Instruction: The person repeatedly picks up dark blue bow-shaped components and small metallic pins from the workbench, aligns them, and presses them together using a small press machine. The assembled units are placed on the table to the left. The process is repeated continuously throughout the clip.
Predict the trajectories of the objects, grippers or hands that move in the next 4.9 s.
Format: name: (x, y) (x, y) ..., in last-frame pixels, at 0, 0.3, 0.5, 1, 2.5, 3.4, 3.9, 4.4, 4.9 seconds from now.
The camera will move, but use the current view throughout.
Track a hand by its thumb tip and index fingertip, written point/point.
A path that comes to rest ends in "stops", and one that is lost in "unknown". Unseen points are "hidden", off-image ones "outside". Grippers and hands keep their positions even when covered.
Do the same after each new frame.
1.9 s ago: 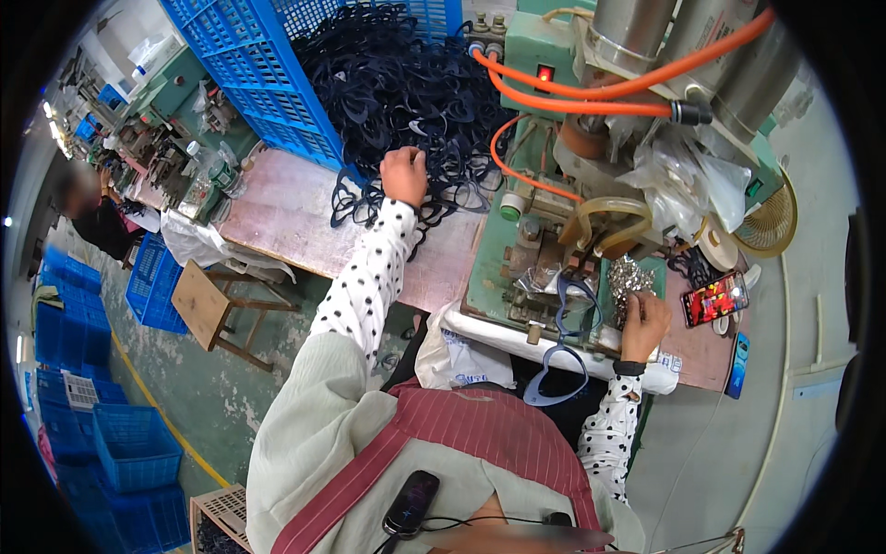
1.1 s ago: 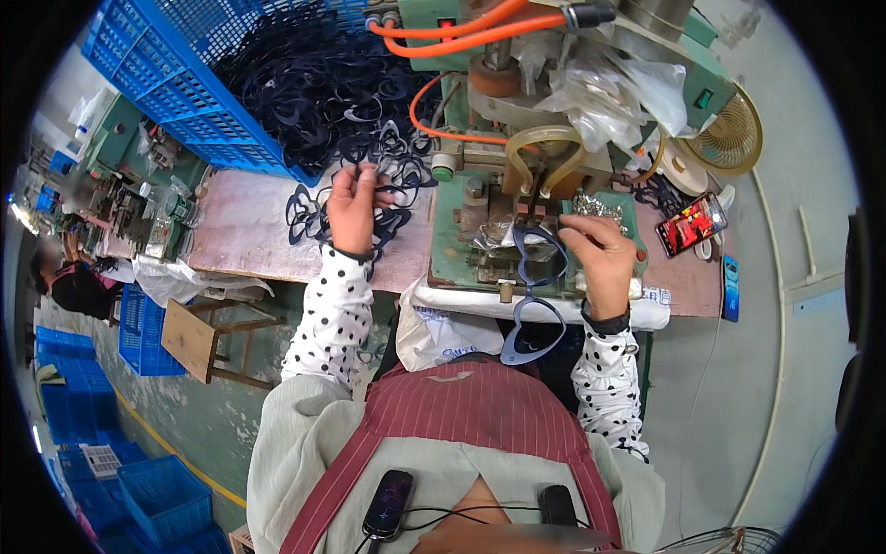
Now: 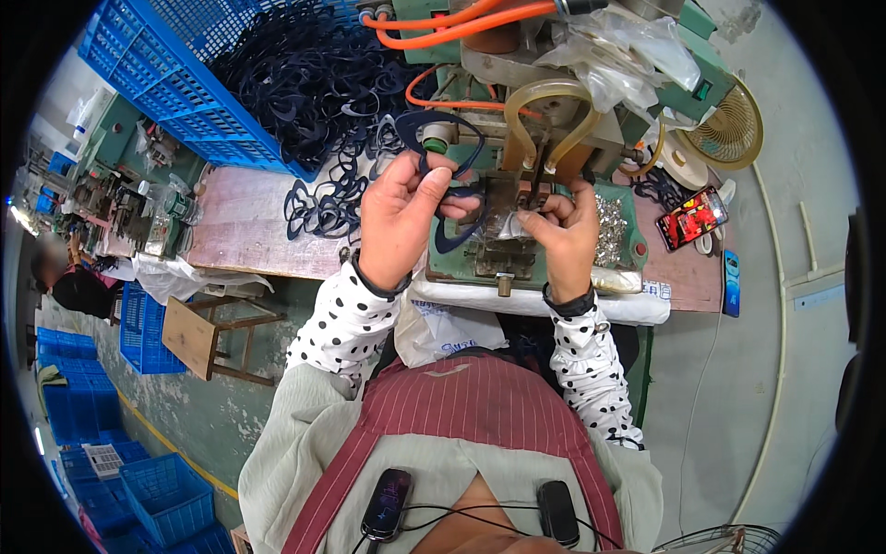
navy heart-shaped glasses frame: (446, 180) (521, 289) (526, 287) (530, 284) (528, 283) hidden hidden hidden hidden
navy heart-shaped glasses frame: hidden hidden hidden hidden hidden (462, 196) (522, 283) (523, 279) (522, 274)
navy heart-shaped glasses frame: hidden hidden hidden hidden hidden hidden (541, 343) (533, 342) (516, 332)
left hand: (441, 174)/(452, 172) (521, 274)/(533, 273) (524, 262)/(538, 259) (526, 263)/(536, 261) (331, 158)/(339, 151) (459, 184)/(450, 192) (528, 258)/(535, 264) (530, 257)/(534, 269) (495, 253)/(550, 290)
right hand: (523, 213)/(551, 184) (570, 213)/(589, 189) (618, 225)/(633, 212) (604, 235)/(609, 235) (586, 220)/(588, 209) (527, 215)/(552, 187) (598, 221)/(609, 207) (615, 232)/(623, 223) (597, 231)/(602, 231)

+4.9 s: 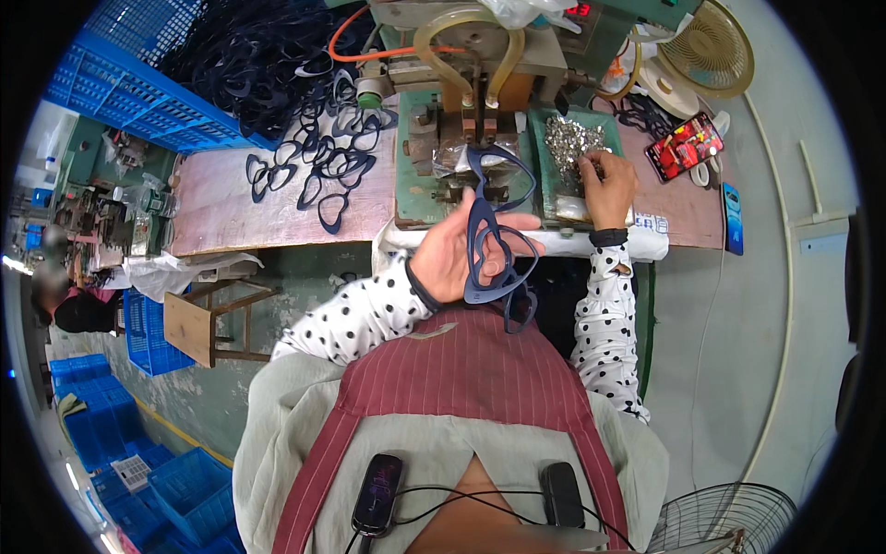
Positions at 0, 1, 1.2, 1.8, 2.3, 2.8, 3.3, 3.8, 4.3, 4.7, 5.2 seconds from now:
navy heart-shaped glasses frame: (504, 274) (508, 263) (506, 262) (500, 246) (500, 222) (501, 222) (509, 221) (509, 221) (509, 221) (509, 221) hidden
navy heart-shaped glasses frame: hidden hidden hidden hidden hidden hidden hidden hidden (314, 137) (276, 101) (454, 215)
left hand: (464, 188)/(531, 223) (502, 263)/(504, 235) (504, 270)/(484, 217) (493, 233)/(501, 229) (493, 199)/(496, 202) (492, 201)/(495, 200) (342, 174)/(321, 174) (317, 136)/(306, 151) (313, 123)/(328, 130) (267, 108)/(295, 109) (466, 233)/(500, 212)
right hand: (582, 160)/(588, 160) (531, 155)/(530, 137) (502, 159)/(516, 129) (517, 136)/(540, 104) (600, 150)/(613, 136) (586, 172)/(596, 169) (599, 158)/(604, 160) (605, 160)/(606, 155) (512, 155)/(515, 133) (492, 142)/(518, 111) (503, 140)/(526, 109)

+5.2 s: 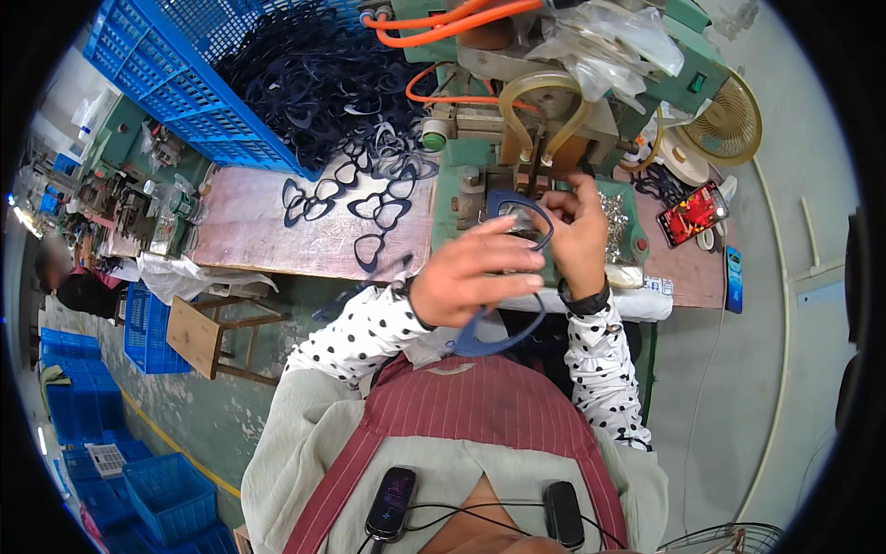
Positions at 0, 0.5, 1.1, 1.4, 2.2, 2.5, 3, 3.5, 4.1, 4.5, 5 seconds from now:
navy heart-shaped glasses frame: (507, 273) (528, 275) (530, 278) (531, 282) (531, 282) (531, 282) hidden hidden hidden hidden hidden
navy heart-shaped glasses frame: (378, 235) (378, 235) (378, 235) (381, 229) (461, 250) (510, 261) (530, 285) stops
navy heart-shaped glasses frame: (381, 197) (381, 197) (381, 197) (381, 197) (381, 197) (381, 197) (381, 197) (381, 197) (403, 202) (391, 219) (415, 201)
left hand: (500, 287)/(534, 272) (526, 292)/(555, 279) (528, 293)/(555, 282) (409, 231)/(403, 212) (469, 244)/(476, 228) (522, 285)/(545, 268) (526, 300)/(554, 288) (526, 291)/(554, 279) (392, 188)/(381, 210) (389, 203)/(372, 207) (415, 203)/(416, 184)
right hand: (536, 206)/(558, 179) (618, 218)/(631, 206) (601, 232)/(608, 231) (592, 233)/(604, 225) (588, 215)/(590, 210) (548, 220)/(550, 204) (563, 208)/(587, 181) (602, 236)/(610, 233) (610, 227)/(614, 229) (606, 230)/(608, 223) (546, 220)/(558, 198)

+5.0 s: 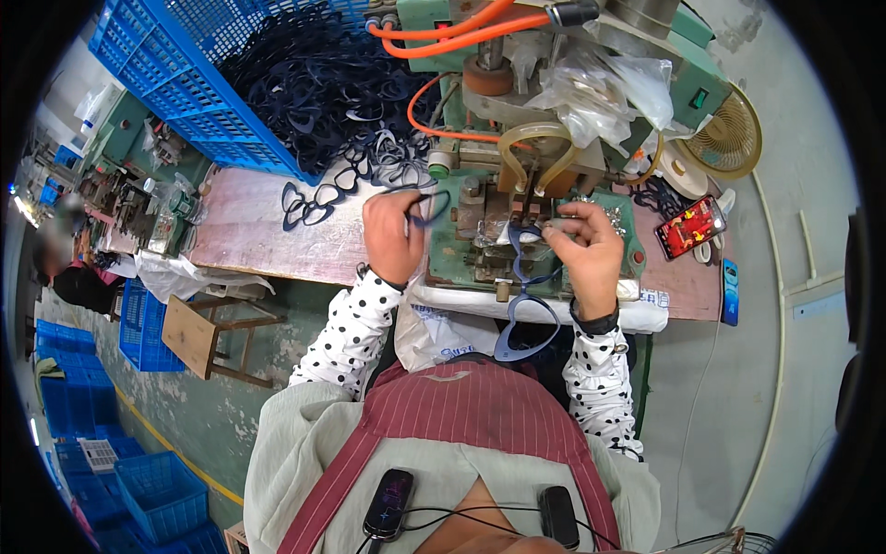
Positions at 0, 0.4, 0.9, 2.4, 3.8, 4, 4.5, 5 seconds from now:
navy heart-shaped glasses frame: (415, 211) (489, 275) (528, 287) (544, 300) hidden hidden hidden hidden
navy heart-shaped glasses frame: hidden hidden hidden hidden (411, 283) (434, 210) (470, 252) (523, 289)
left hand: (415, 213)/(416, 193) (485, 278)/(510, 263) (526, 304)/(549, 287) (404, 168)/(391, 152) (416, 301)/(429, 285) (443, 209)/(443, 197) (498, 258)/(502, 229) (539, 324)/(556, 284)
right hand: (545, 232)/(557, 210) (527, 219)/(557, 190) (594, 247)/(606, 230) (618, 239)/(619, 236) (524, 220)/(546, 194) (524, 222)/(547, 195) (525, 219)/(555, 192) (612, 240)/(622, 230)

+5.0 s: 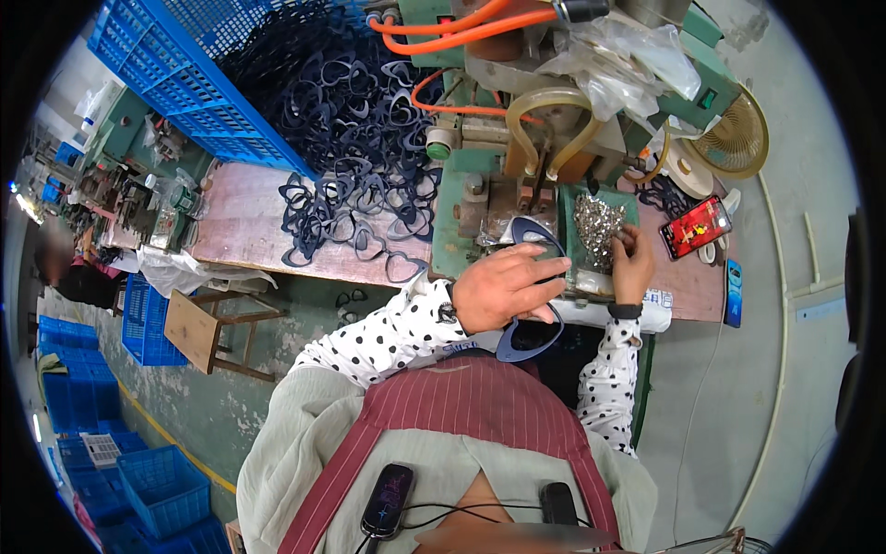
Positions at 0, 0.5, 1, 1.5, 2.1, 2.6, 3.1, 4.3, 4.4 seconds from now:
navy heart-shaped glasses frame: (389, 255) (389, 255) (393, 259) (369, 228) (399, 194) (528, 293) (536, 294) stops
navy heart-shaped glasses frame: hidden hidden hidden hidden hidden hidden hidden (331, 215) (321, 192)
left hand: (543, 323)/(561, 283) (547, 323)/(565, 281) (395, 238)/(377, 247) (386, 223)/(373, 231) (393, 186)/(397, 187) (527, 315)/(545, 309) (520, 315)/(541, 313) (336, 202)/(333, 194) (318, 170)/(316, 165)
right hand: (617, 238)/(627, 228) (612, 235)/(613, 229) (626, 239)/(629, 230) (592, 226)/(593, 214) (528, 220)/(552, 193) (611, 222)/(626, 209) (600, 249)/(609, 237) (622, 232)/(622, 227) (613, 226)/(615, 220)

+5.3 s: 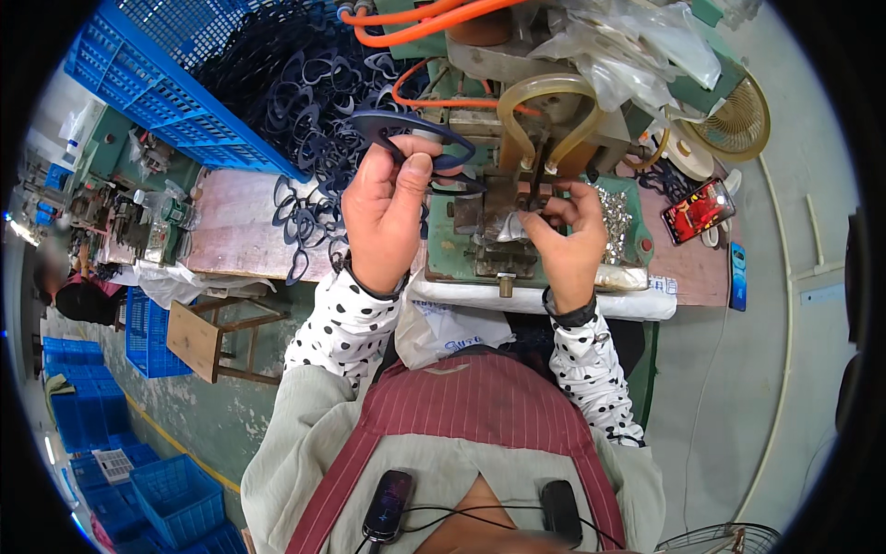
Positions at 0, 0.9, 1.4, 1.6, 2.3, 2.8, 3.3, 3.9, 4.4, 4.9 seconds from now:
navy heart-shaped glasses frame: (415, 150) (530, 288) (530, 288) (530, 288) (530, 288) (530, 288) hidden hidden hidden hidden
navy heart-shaped glasses frame: hidden hidden hidden hidden (318, 177) (401, 230) (529, 281) (533, 286) stops
tangled bunch of navy glasses frames: hidden hidden hidden hidden (286, 157) (347, 275) (453, 328) (463, 335) (432, 299) (463, 268)
left hand: (422, 156)/(434, 152) (523, 303)/(546, 288) (341, 209)/(337, 209) (322, 192)/(333, 200) (319, 173)/(324, 162) (428, 237)/(430, 209) (528, 301)/(546, 294) (532, 316)/(558, 294) (406, 304)/(439, 294) (455, 295)/(476, 233)
right hand: (524, 215)/(550, 188) (607, 240)/(616, 232) (621, 228)/(622, 221) (620, 228)/(624, 223) (574, 221)/(573, 209) (525, 214)/(557, 184) (611, 211)/(632, 192) (601, 235)/(608, 233) (616, 226)/(619, 222) (617, 226)/(620, 224)

